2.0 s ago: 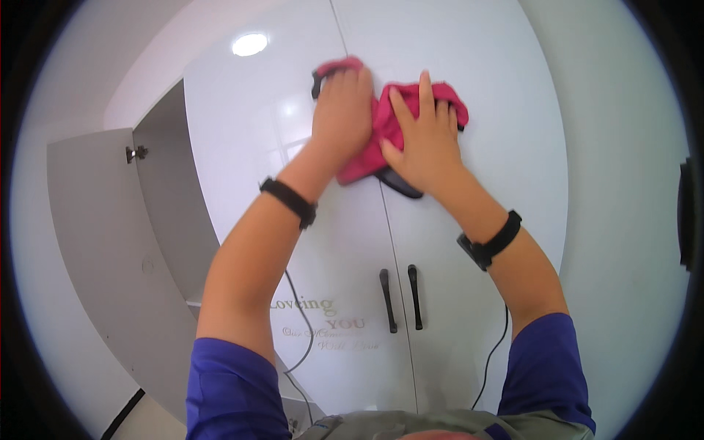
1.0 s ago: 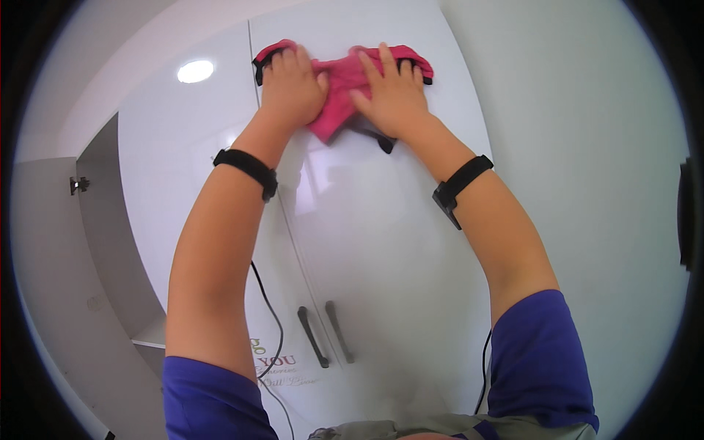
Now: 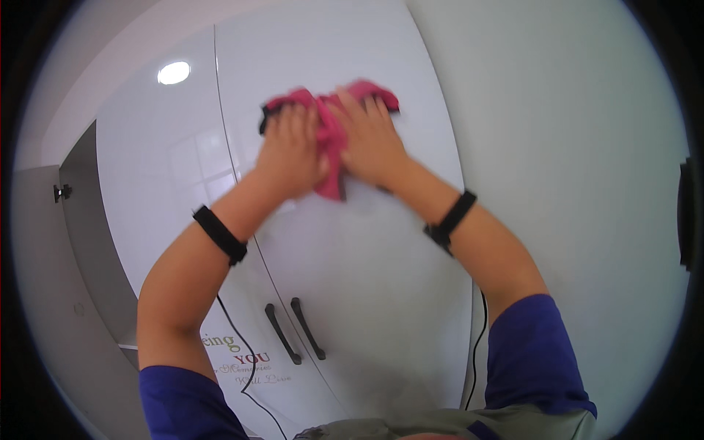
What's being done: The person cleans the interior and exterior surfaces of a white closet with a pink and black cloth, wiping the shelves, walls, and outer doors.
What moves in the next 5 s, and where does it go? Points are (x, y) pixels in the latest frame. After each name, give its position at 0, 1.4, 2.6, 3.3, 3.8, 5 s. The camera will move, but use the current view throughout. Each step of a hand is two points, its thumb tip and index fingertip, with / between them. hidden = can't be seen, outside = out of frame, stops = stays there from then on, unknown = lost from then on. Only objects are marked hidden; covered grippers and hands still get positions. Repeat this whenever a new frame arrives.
pink and black cloth: (331, 130) (387, 226) (378, 395) (303, 418) (297, 418) (313, 407)
left hand: (321, 151)/(310, 106) (374, 239)/(350, 196) (360, 415)/(354, 390) (261, 401)/(270, 400) (238, 396)/(252, 395) (256, 382)/(268, 370)
right hand: (339, 144)/(333, 100) (404, 229)/(422, 186) (395, 388)/(381, 374) (343, 406)/(358, 408) (335, 390)/(335, 382) (370, 407)/(372, 399)

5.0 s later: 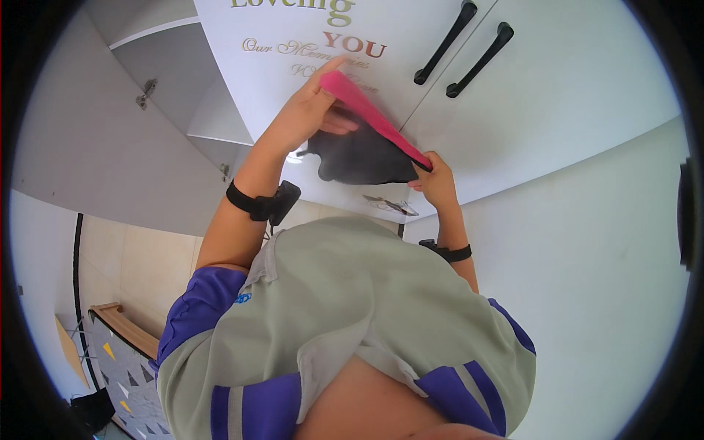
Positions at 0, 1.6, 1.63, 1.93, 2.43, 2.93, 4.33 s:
pink and black cloth: (372, 134) (413, 104) (414, 106) (433, 50) (424, 74) (368, 135) (180, 217)
white closet door with lettering: (336, 27) (336, 27) (336, 27) (336, 27) (336, 27) (322, 40) (140, 58)
left hand: (341, 76)/(351, 65) (395, 114)/(401, 82) (397, 112)/(403, 81) (428, 64)/(439, 31) (419, 72)/(424, 52) (365, 121)/(363, 110) (154, 228)/(144, 214)
right hand: (415, 162)/(419, 154) (414, 99)/(421, 82) (418, 102)/(426, 84) (440, 61)/(461, 43) (426, 81)/(444, 64) (387, 150)/(396, 129) (167, 195)/(164, 177)

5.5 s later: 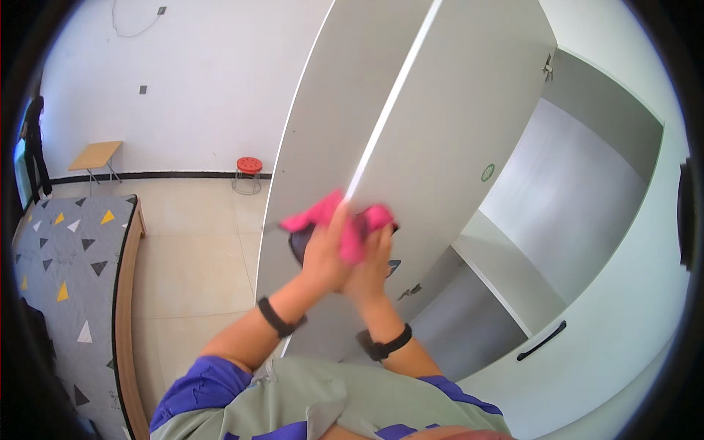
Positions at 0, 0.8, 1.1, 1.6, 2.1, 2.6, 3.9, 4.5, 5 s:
pink and black cloth: (345, 225) (418, 73) (437, 66) (416, 124) (470, 71) (478, 118) (396, 156) (410, 127) (378, 231)
white closet door with lettering: (445, 148) (431, 171) stops
left hand: (357, 236)/(343, 194) (413, 76)/(424, 26) (411, 79)/(438, 40) (386, 147)/(400, 130) (446, 92)/(470, 61) (459, 156)/(468, 118) (352, 211)/(383, 190) (364, 181)/(393, 157) (338, 263)/(346, 259)
right hand: (347, 241)/(369, 217) (380, 125)/(440, 89) (451, 91)/(489, 73) (426, 135)/(457, 102) (473, 91)/(505, 75) (472, 124)/(506, 100) (416, 147)/(406, 120) (425, 112)/(430, 86) (391, 225)/(382, 220)

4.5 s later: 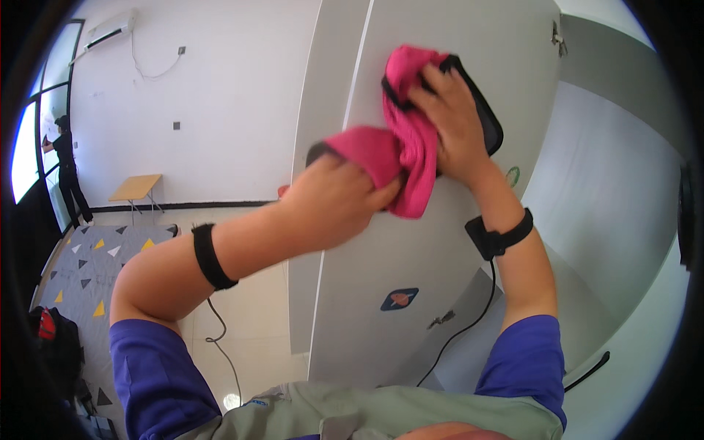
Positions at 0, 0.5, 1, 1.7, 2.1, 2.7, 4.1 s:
pink and black cloth: (405, 137) (391, 259) (387, 188) (398, 245) (448, 180) (449, 229) (406, 291)
white closet door with lettering: (435, 192) (435, 192) (425, 211) (419, 174) stops
left hand: (363, 205)/(393, 174) (347, 294)/(357, 290) (363, 227)/(372, 205) (370, 274)/(381, 258) (443, 220)/(450, 177) (429, 253)/(460, 221) (394, 319)/(407, 292)
right hand: (421, 117)/(417, 85) (406, 252)/(395, 247) (402, 171)/(419, 143) (414, 235)/(411, 228) (469, 173)/(488, 162) (456, 233)/(484, 225) (410, 293)/(433, 281)

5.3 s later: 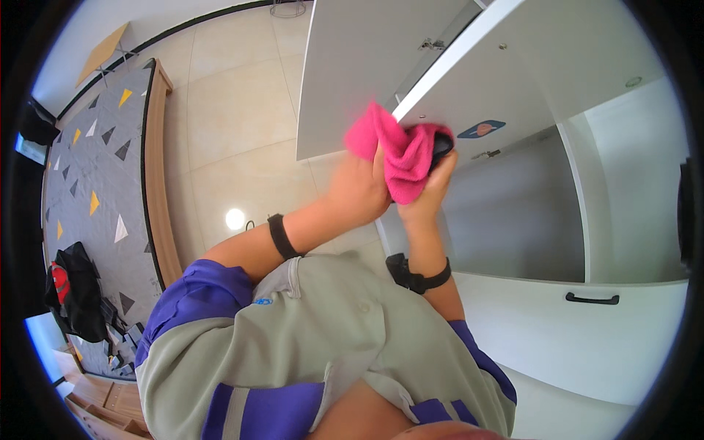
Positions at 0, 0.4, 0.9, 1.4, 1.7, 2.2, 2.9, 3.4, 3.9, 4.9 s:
pink and black cloth: (400, 152) (365, 177) (446, 126) (374, 154) (392, 136) (416, 158) (469, 137) (497, 103) (489, 102) (493, 112)
white closet door with lettering: (533, 71) (517, 85) (554, 72) (513, 79) (515, 83) (527, 32) stops
left hand: (396, 173)/(393, 125) (366, 207)/(366, 161) (420, 158)/(421, 89) (371, 183)/(375, 141) (399, 159)/(419, 125) (411, 175)/(419, 164) (459, 156)/(465, 149) (489, 120)/(513, 100) (484, 129)/(501, 117) (467, 141)/(482, 123)
right hand: (390, 151)/(436, 133) (357, 177)/(392, 160) (452, 136)/(508, 121) (383, 167)/(403, 148) (416, 149)/(439, 130) (430, 157)/(446, 145) (470, 132)/(496, 126) (490, 121)/(527, 100) (473, 126)/(501, 113) (509, 116)/(538, 94)

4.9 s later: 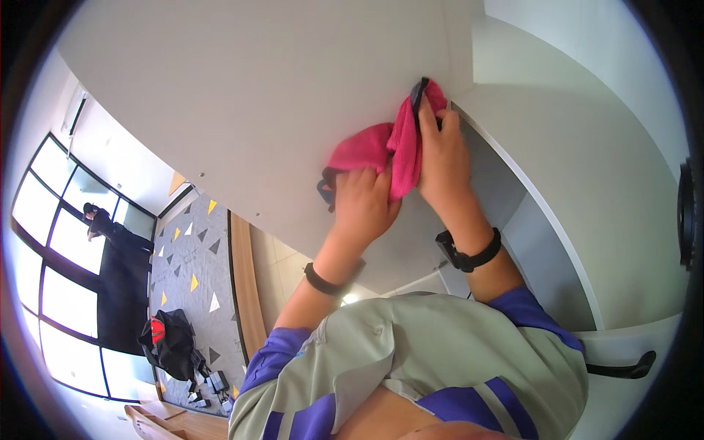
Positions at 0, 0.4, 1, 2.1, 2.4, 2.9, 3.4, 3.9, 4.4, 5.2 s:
pink and black cloth: (389, 148) (392, 149) (397, 157) (411, 96) (417, 140) (419, 84) (448, 66) (430, 1) (435, 27) (402, 154)
left hand: (391, 189)/(389, 165) (393, 189)/(392, 166) (402, 186)/(400, 172) (433, 112)/(438, 71) (426, 154)/(436, 123) (429, 95)/(428, 45) (444, 86)/(459, 57) (422, 15)/outside (423, 34)/(436, 8) (397, 198)/(399, 178)
right hand: (415, 139)/(422, 92) (413, 142)/(422, 94) (409, 156)/(420, 110) (412, 157)/(425, 128) (412, 183)/(425, 152) (418, 151)/(432, 117) (431, 104)/(441, 89) (407, 51)/(439, 28) (427, 83)/(443, 54) (422, 152)/(416, 124)

